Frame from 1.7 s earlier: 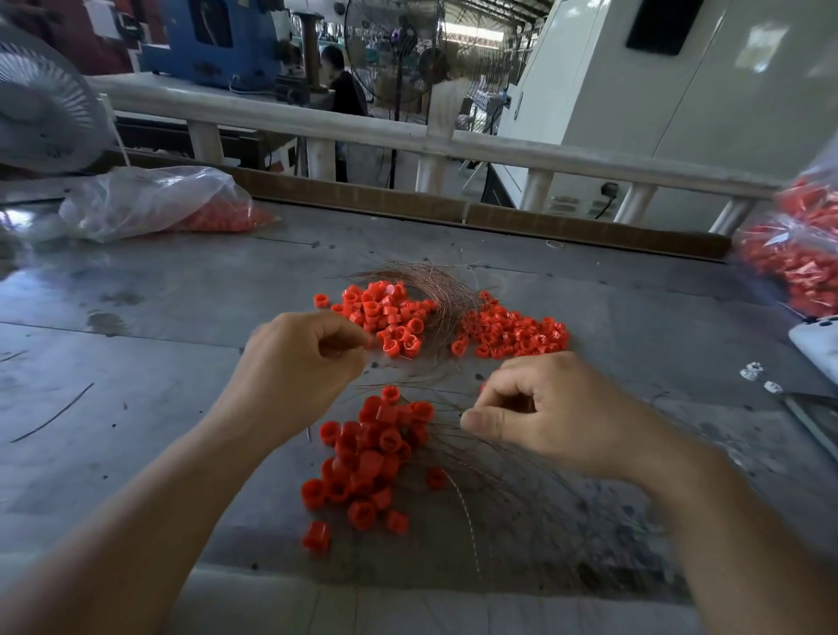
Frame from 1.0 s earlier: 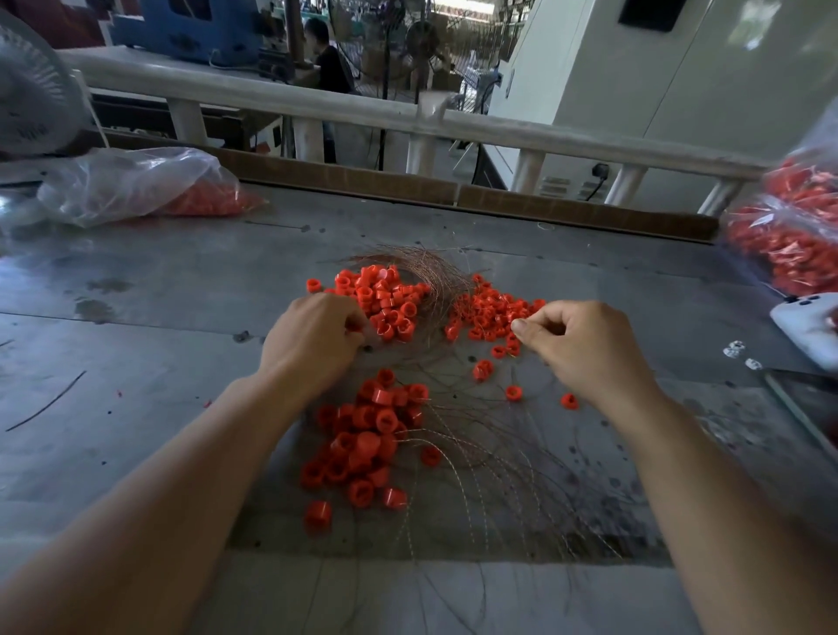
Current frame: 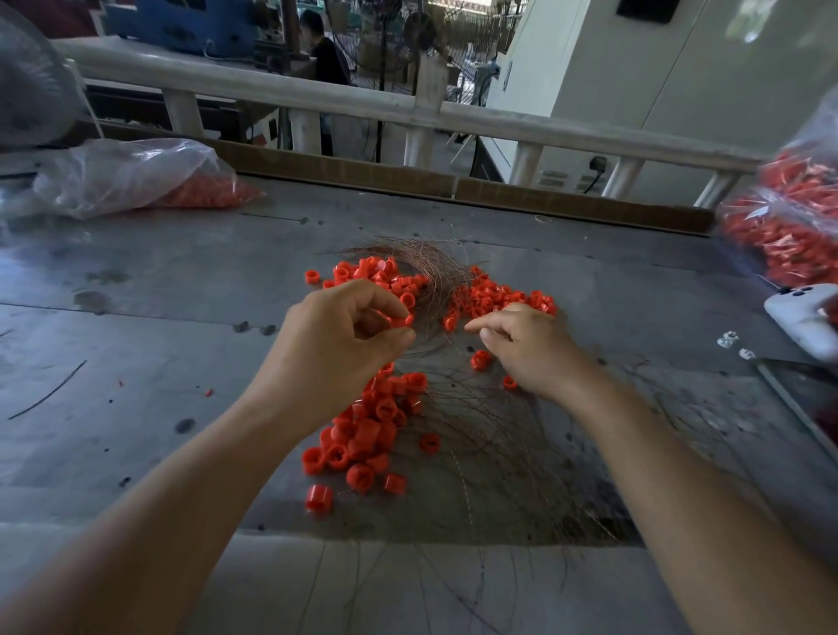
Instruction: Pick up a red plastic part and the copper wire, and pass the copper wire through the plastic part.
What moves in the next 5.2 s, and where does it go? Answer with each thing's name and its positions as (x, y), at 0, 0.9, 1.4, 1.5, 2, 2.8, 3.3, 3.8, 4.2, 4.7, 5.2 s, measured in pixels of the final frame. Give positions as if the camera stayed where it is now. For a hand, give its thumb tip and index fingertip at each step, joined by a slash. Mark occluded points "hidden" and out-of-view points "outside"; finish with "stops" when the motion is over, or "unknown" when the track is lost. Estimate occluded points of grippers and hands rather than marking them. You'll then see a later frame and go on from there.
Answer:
red plastic cap: (397, 322) (427, 330) (438, 353) (437, 347) (423, 313) (437, 326) (437, 325) (438, 322) (440, 329) stops
thin copper wire: hidden (469, 307) (447, 332) (450, 329) (459, 312) (453, 330) (457, 331) (461, 336) (483, 323) hidden hidden
small red plastic insert: (509, 382) (509, 382) (509, 382) (509, 382) (509, 382) (509, 382) (509, 382) (509, 382) (509, 382) (510, 387) (501, 317)
left hand: (411, 333)/(413, 318) (446, 348)/(456, 316) (453, 372)/(468, 337) (449, 369)/(467, 330) (417, 344)/(441, 305) (430, 352)/(461, 310) (419, 345)/(458, 308) (430, 347)/(460, 310) (428, 348)/(459, 321) (423, 346)/(459, 319) (424, 347)/(452, 324)
right hand: (483, 326)/(460, 321) (483, 304)/(468, 298) (447, 331)/(443, 324) (451, 326)/(447, 322) (458, 311)/(459, 304) (448, 329)/(449, 331) (451, 328)/(455, 332) (454, 342)/(476, 313) (499, 311)/(503, 318) (499, 379)/(498, 375) (500, 316)/(495, 314)

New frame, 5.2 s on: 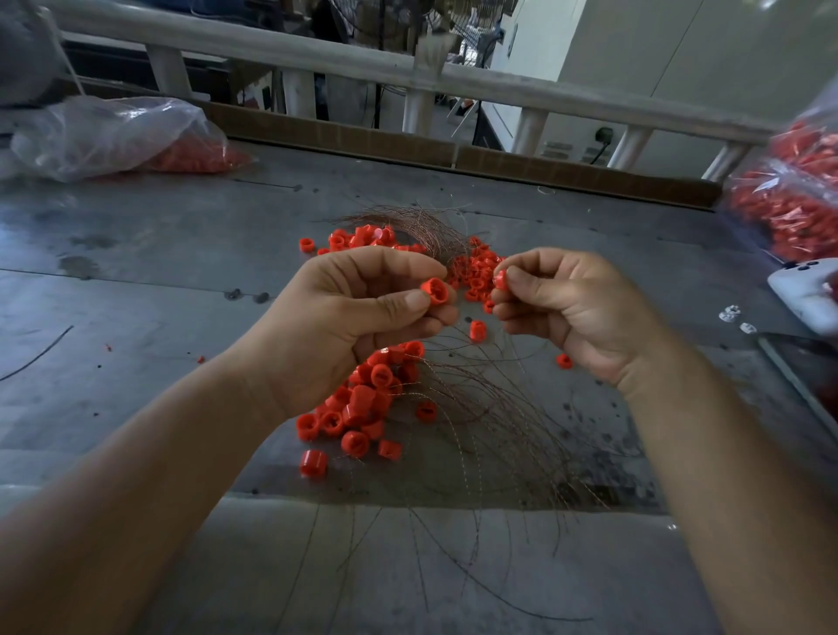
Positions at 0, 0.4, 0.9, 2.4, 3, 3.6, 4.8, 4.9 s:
red plastic cap: (435, 291) (437, 302) (426, 299) (436, 322) (438, 326) (441, 311) hidden hidden
small red plastic insert: (500, 279) (478, 281) (437, 298) (443, 323) hidden hidden hidden hidden
left hand: (420, 308)/(450, 284) (426, 318)/(454, 302) (421, 316)/(450, 290) (426, 337)/(456, 309) (451, 349)/(462, 260) (448, 342)/(448, 246) (459, 340)/(465, 227) (453, 330)/(463, 242)
right hand: (499, 279)/(494, 278) (484, 286)/(461, 273) (425, 315)/(427, 283) (425, 336)/(413, 281) (413, 339)/(422, 333) (422, 326)/(418, 288) (426, 317)/(419, 329) (416, 315)/(417, 326)

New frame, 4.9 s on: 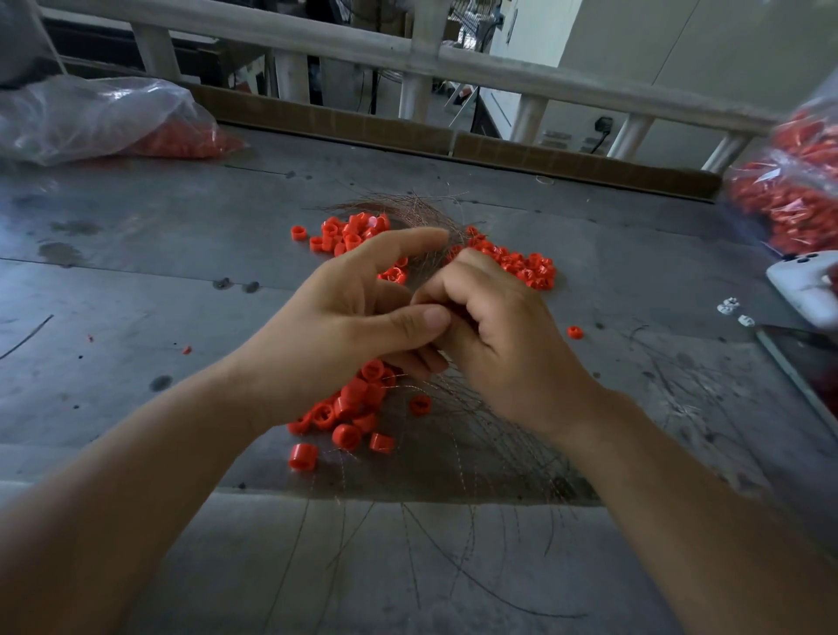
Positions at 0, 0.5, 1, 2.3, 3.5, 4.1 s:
red plastic cap: hidden (381, 293) (330, 310) hidden hidden hidden
thin copper wire: hidden (425, 295) (405, 316) hidden hidden hidden
left hand: (448, 318)/(459, 227) (389, 280)/(419, 221) (357, 294)/(383, 269) (357, 261)/(362, 245) (380, 265)/(382, 262) (389, 267)/(390, 254)
right hand: (409, 304)/(411, 315) (417, 301)/(412, 289) (430, 326)/(427, 326) (510, 258)/(517, 278) (471, 333)/(472, 321) (511, 270)/(524, 262)

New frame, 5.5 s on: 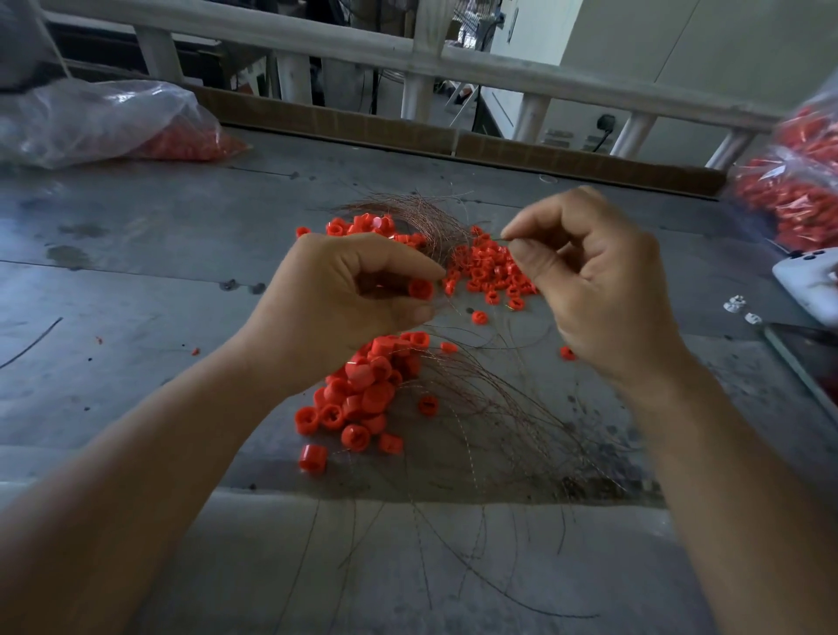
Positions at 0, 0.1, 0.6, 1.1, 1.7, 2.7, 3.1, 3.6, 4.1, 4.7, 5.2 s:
red plastic cap: (420, 288) (423, 289) (432, 285) (431, 284) (440, 279) (439, 268) (444, 277) (434, 272) (436, 286) (436, 290) (421, 287)
thin copper wire: (503, 244) (482, 255) (458, 279) (458, 281) (464, 282) (467, 283) (468, 286) (512, 337) (512, 343) hidden hidden
small red plastic insert: hidden hidden hidden hidden hidden hidden hidden (578, 332) (501, 269) (476, 270) (442, 279)
left hand: (440, 317)/(455, 271) (442, 319)/(452, 270) (442, 312)/(460, 265) (444, 311)/(463, 263) (428, 303)/(463, 253) (443, 301)/(463, 262) (426, 298)/(464, 267) (417, 293)/(456, 267) (423, 307)/(453, 279) (426, 310)/(452, 283) (417, 306)/(435, 271)
right hand: (503, 237)/(504, 228) (482, 252)/(483, 242) (454, 283)/(456, 281) (453, 283)/(460, 283) (458, 283)/(465, 282) (459, 287)/(484, 256) (454, 288)/(475, 277) (577, 340)/(564, 325) (509, 270)/(505, 255) (484, 279)/(458, 257) (432, 289)/(429, 258)

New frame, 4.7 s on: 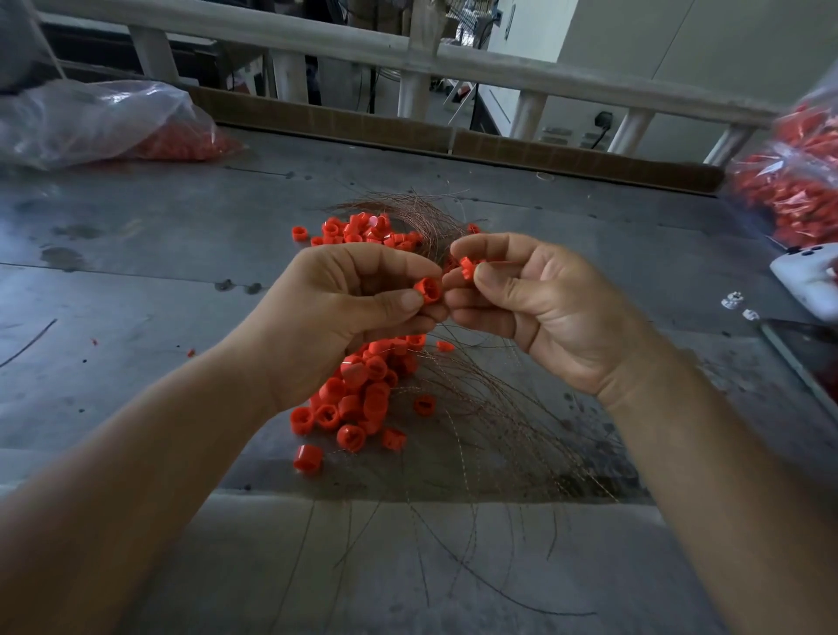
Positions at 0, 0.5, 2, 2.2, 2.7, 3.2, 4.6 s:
small red plastic insert: (467, 268) (434, 278) (430, 302) (430, 298) hidden hidden hidden
left hand: (417, 309)/(443, 281) (408, 305)/(427, 269) (420, 319)/(444, 298) (419, 315)/(446, 299) (428, 304)/(440, 256) (449, 333)/(460, 240) (397, 349)/(398, 343)
right hand: (475, 277)/(450, 255) (424, 288)/(419, 257) (419, 311)/(418, 290) (415, 305)/(420, 266) (401, 299)/(404, 295) (426, 313)/(412, 317) (425, 349)/(442, 352)

